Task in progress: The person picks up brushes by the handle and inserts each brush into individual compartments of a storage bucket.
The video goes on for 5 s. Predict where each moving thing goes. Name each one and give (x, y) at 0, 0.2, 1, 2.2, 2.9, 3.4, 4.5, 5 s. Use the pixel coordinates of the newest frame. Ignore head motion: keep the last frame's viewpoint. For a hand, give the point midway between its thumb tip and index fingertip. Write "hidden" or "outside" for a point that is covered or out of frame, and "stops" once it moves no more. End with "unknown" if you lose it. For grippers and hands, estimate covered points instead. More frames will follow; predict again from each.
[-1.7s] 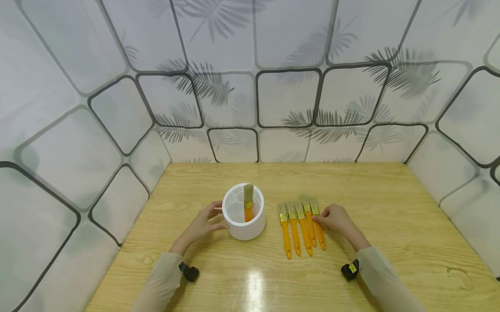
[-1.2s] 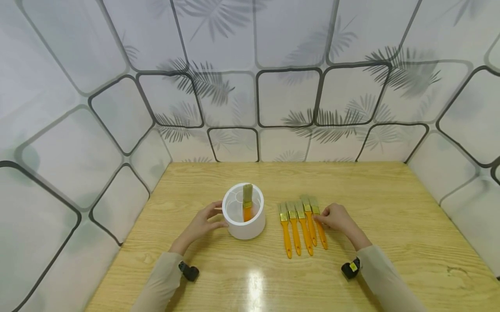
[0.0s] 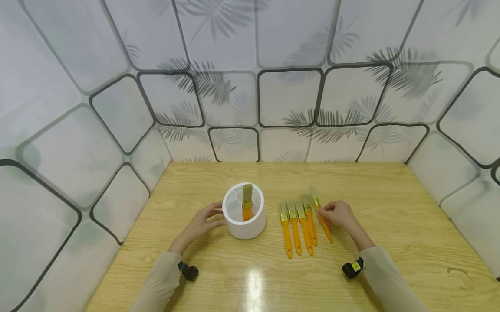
orange-handled paintbrush: (321, 214) (320, 213) (319, 211) (315, 207) (313, 204) (312, 202) (307, 197) (305, 195)
right hand: (321, 212) (320, 212) (318, 210) (315, 205) (313, 202) (311, 200) (306, 196) (305, 193)

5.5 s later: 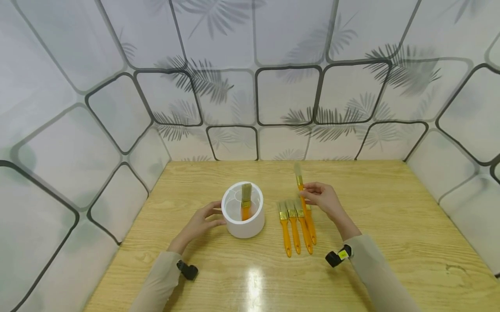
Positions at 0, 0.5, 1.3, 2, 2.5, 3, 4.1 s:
orange-handled paintbrush: (302, 192) (299, 190) (292, 185) (287, 181) (283, 180) (280, 177) (272, 174)
right hand: (301, 190) (298, 188) (291, 185) (287, 182) (283, 180) (280, 177) (272, 175)

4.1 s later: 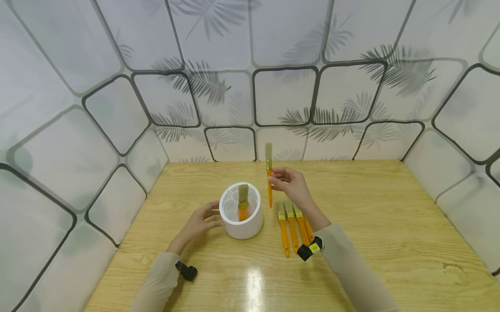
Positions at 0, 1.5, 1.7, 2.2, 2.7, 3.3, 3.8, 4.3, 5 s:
orange-handled paintbrush: (270, 174) (260, 170) (258, 170) (255, 171) (254, 173) (253, 175) (253, 176) (252, 177) (252, 181)
right hand: (270, 175) (260, 172) (258, 172) (255, 173) (254, 175) (253, 176) (254, 178) (253, 179) (253, 182)

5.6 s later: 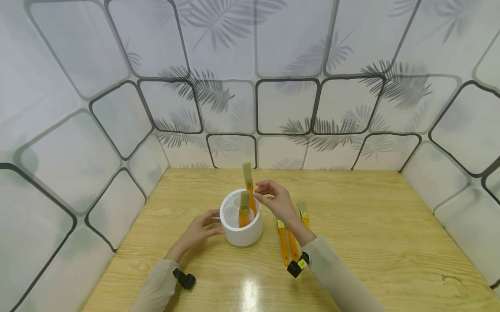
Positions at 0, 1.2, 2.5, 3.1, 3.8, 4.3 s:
right hand: (255, 190) (263, 189) (268, 192) (271, 193) (280, 193) (285, 194)

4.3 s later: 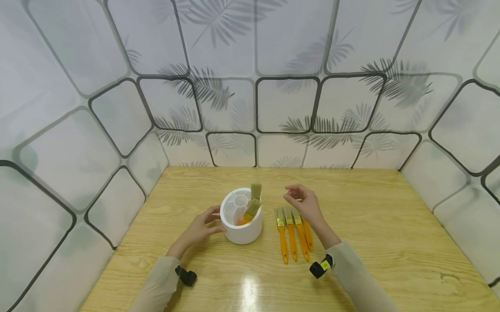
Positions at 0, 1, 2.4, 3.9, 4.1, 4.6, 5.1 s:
right hand: (285, 192) (287, 197) (291, 202) (297, 202) (297, 203) (299, 206) (300, 208)

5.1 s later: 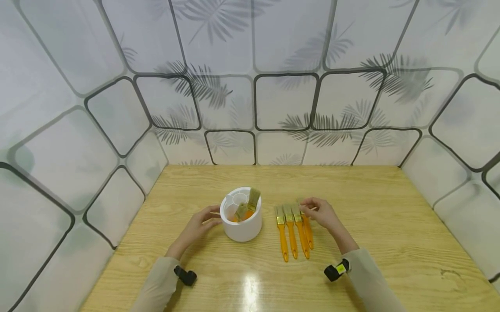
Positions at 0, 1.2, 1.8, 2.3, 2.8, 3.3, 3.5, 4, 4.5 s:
right hand: (300, 206) (305, 214) (305, 220) (306, 222) (305, 225) (307, 227) stops

